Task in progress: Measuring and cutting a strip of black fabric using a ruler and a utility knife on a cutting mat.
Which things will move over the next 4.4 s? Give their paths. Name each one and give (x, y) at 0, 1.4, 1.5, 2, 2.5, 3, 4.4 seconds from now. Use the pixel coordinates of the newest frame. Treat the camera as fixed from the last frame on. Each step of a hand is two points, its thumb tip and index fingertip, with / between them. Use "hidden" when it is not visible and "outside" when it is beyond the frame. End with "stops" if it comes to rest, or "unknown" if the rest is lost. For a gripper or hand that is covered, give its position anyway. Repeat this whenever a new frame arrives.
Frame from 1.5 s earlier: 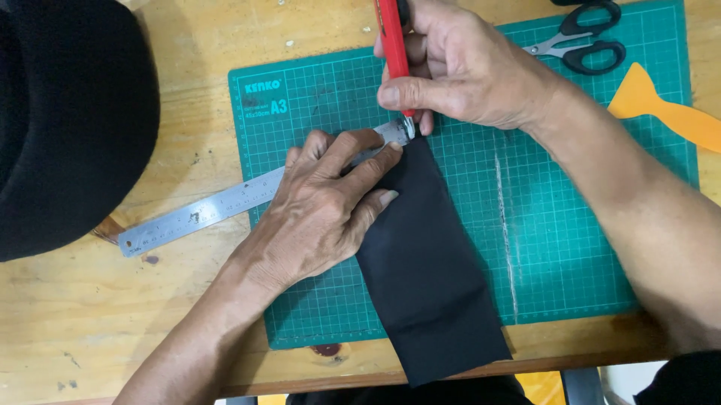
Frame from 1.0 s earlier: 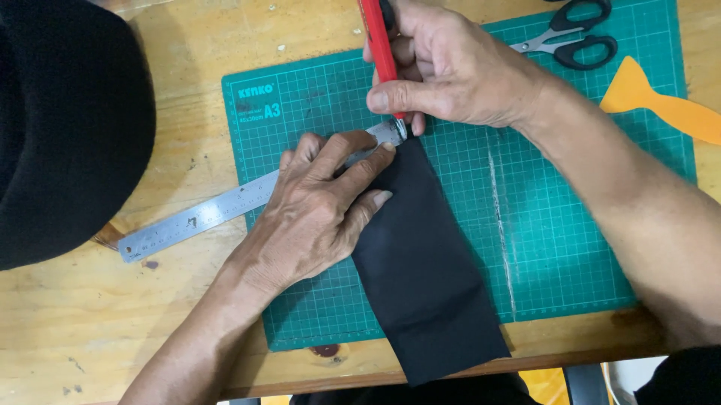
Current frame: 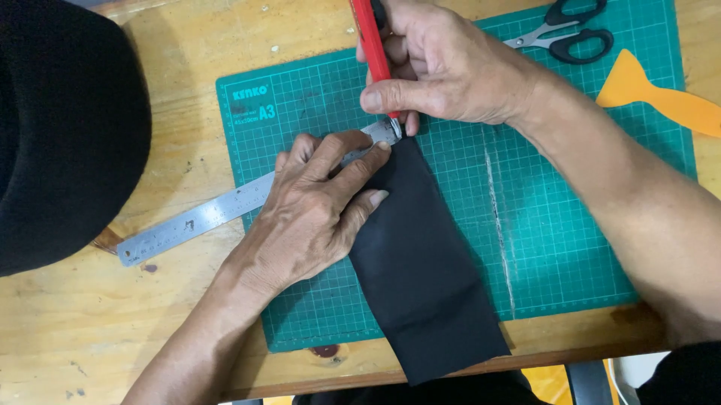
red utility knife: (375, 54) (385, 51) (385, 57) (367, 72) (367, 76) (362, 77) (454, 115)
steel ruler: (257, 194) (252, 198) (251, 199) (248, 201) (248, 201) (249, 199) (224, 233)
left hand: (381, 195)/(388, 148) (383, 196)/(389, 150) (380, 197)/(387, 149) (382, 196)/(385, 149) (383, 196)/(387, 149) (382, 196)/(385, 149) (366, 185)/(362, 139)
right hand: (361, 104)/(354, 62) (365, 100)/(358, 43) (369, 100)/(366, 50) (365, 110)/(359, 59) (368, 111)/(363, 64) (366, 112)/(357, 61) (452, 118)/(472, 74)

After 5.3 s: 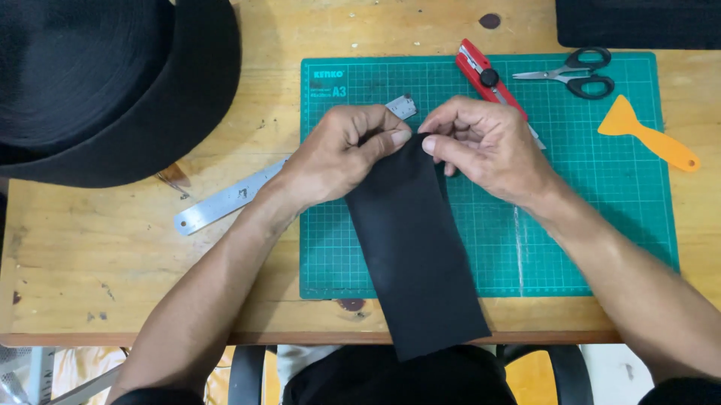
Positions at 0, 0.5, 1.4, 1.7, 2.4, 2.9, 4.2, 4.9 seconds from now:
steel ruler: (287, 170) (287, 170) (300, 175) (359, 166) (420, 214) (409, 209) (415, 191) (410, 195)
black fabric strip: (413, 242) (415, 231) (425, 209) (418, 204) (402, 206) (402, 206) (396, 190) (395, 181)
left hand: (406, 133)/(401, 152) (386, 107)/(367, 136) (321, 122)/(320, 101) (352, 86)/(335, 85) (418, 184)/(413, 121) (413, 150)/(400, 106) (416, 181)/(409, 120) (414, 189)/(411, 117)
right hand: (423, 145)/(421, 135) (440, 128)/(440, 126) (459, 110)/(463, 99) (452, 107)/(454, 100) (472, 138)/(468, 119) (443, 240)/(459, 211) (452, 239)/(451, 200) (435, 149)/(447, 108)

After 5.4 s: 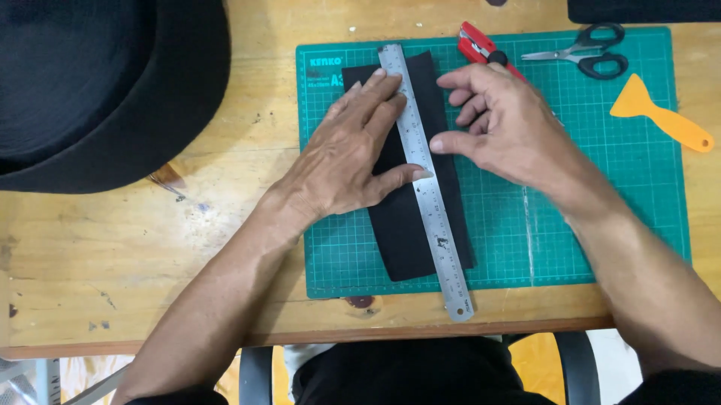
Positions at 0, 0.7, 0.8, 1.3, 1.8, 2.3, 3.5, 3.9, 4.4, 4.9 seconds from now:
black fabric strip: (403, 169) (401, 171) (399, 170) (399, 176) (399, 176) (399, 176) (401, 184) (402, 186) stops
left hand: (423, 175)/(403, 95) (370, 121)/(376, 88) (365, 125)/(377, 81) (394, 128)/(392, 87) (415, 155)/(399, 82) (417, 156)/(405, 84) (420, 167)/(409, 90) (421, 167)/(410, 89) (433, 200)/(413, 90) (432, 206)/(419, 112)
right hand: (432, 148)/(437, 85) (424, 171)/(410, 130) (416, 192)/(410, 130) (410, 183)/(416, 118) (412, 182)/(422, 102) (414, 182)/(425, 98) (436, 58)/(428, 61) (433, 59)/(423, 64) (421, 72)/(418, 46) (473, 286)/(462, 258)

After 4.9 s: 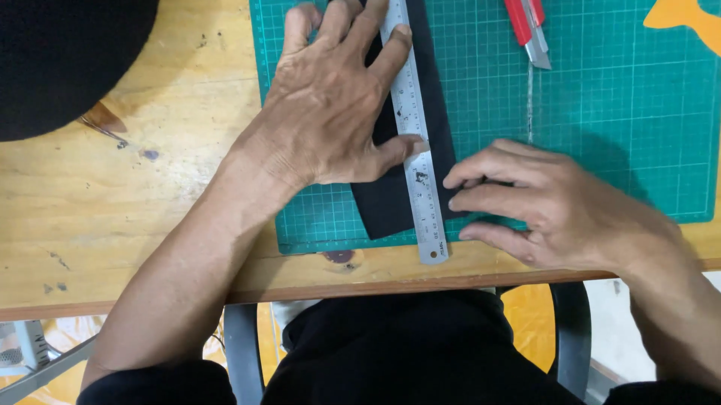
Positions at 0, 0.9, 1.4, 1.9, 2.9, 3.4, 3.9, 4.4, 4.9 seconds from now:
steel ruler: (410, 118) (419, 121) (416, 110) (412, 99) (411, 103) (412, 103) (411, 105) (410, 100) (412, 105)
black fabric strip: (386, 121) (404, 133) (400, 118) (395, 108) (391, 117) (389, 113) (383, 105) (383, 105) (391, 111)
left hand: (419, 148)/(402, 25) (436, 195)/(406, 25) (437, 198)/(409, 24) (431, 183)/(409, 27) (431, 181)/(395, 14) (444, 137)/(399, 16) (414, 134)/(393, 30) (416, 170)/(394, 33) (430, 183)/(396, 33)
right hand: (464, 238)/(452, 207) (459, 211)/(460, 198) (454, 202)/(457, 188) (458, 213)/(457, 206) outside outside outside outside (435, 111)/(429, 99)

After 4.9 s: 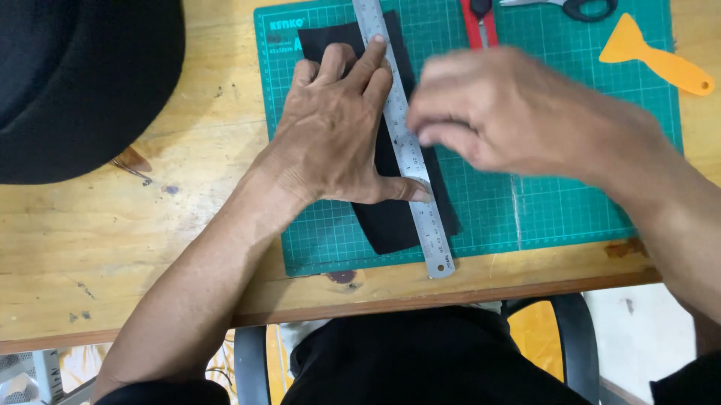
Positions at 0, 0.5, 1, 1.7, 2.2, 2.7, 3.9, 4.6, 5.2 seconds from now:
red utility knife: (482, 25) (482, 25) (482, 25) (482, 25) (482, 25) (513, 22) (415, 68) (414, 69) (407, 92)
black fabric strip: (384, 141) (392, 154) stops
left hand: (423, 203)/(384, 76) (428, 215)/(381, 73) (428, 214)/(384, 68) (426, 206)/(389, 69) (421, 205)/(385, 88) (425, 208)/(391, 85) (427, 205)/(389, 96) stops
right hand: (421, 139)/(415, 129) (460, 231)/(450, 221) (453, 226)/(450, 220) (454, 231)/(443, 224) (476, 174)/(453, 155) (523, 25)/(514, 28) (410, 87)/(419, 23) (407, 88)/(413, 19) (410, 119)/(407, 25)

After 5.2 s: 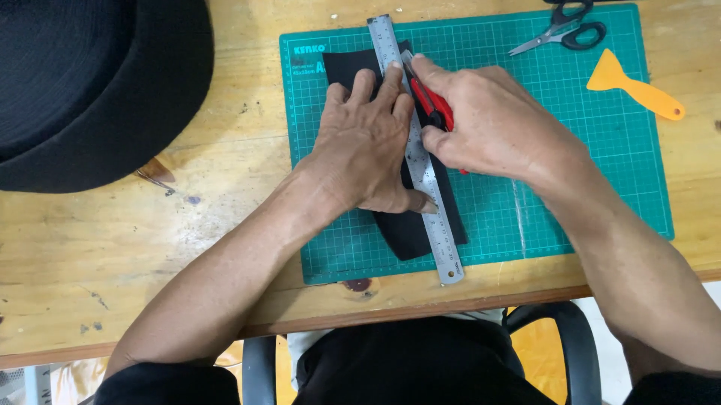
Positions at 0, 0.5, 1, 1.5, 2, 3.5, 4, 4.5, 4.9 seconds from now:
red utility knife: (435, 109) (447, 143) (467, 196) (482, 245) (491, 281) (446, 98) (437, 99) (435, 108) (442, 137)
left hand: (433, 215)/(400, 112) (432, 214)/(405, 103) (433, 211)/(409, 92) (434, 212)/(404, 98) (436, 213)/(404, 95) (434, 215)/(405, 104) (435, 217)/(402, 113) (430, 216)/(407, 102) (433, 214)/(410, 95)
right hand: (423, 136)/(420, 53) (433, 168)/(433, 86) (451, 220)/(446, 139) (465, 275)/(458, 188) (483, 313)/(467, 222) (427, 125)/(435, 44) (419, 125)/(423, 48) (426, 140)/(417, 50) (431, 168)/(426, 80)

